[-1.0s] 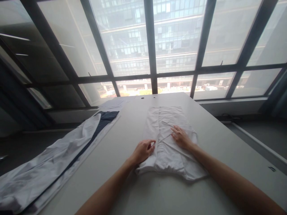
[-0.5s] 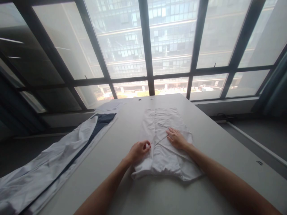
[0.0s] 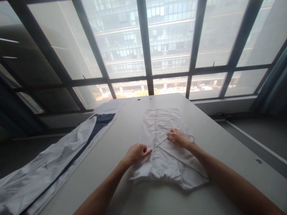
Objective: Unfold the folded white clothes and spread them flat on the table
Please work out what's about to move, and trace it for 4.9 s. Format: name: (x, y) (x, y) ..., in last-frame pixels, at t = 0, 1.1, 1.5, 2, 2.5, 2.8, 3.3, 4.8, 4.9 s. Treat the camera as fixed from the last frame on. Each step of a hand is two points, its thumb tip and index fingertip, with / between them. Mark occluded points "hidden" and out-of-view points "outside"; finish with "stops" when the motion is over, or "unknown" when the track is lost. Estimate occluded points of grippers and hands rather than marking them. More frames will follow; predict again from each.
white shirt: (165, 143) (160, 145) (158, 146) (158, 146) (159, 146) (159, 147) (157, 146) stops
left hand: (150, 150)/(145, 154) (133, 141)/(138, 139) (125, 140)/(126, 140) (137, 144)/(138, 136) (142, 145)/(143, 138) (146, 148)/(148, 142) (144, 147)/(146, 140) stops

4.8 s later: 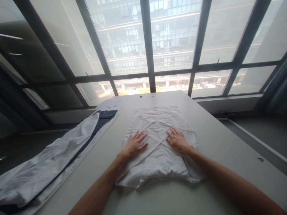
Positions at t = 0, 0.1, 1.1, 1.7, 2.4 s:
white shirt: (158, 142) (158, 141) (160, 130) (160, 130) (162, 134)
left hand: (147, 144)/(148, 135) (147, 144)/(148, 135) (147, 143)/(148, 136) (146, 142)/(148, 136) (162, 177)/(167, 152)
right hand: (167, 139)/(167, 132) (167, 139)/(167, 132) (169, 132)/(169, 131) (180, 163)/(174, 162) (173, 160)/(167, 147)

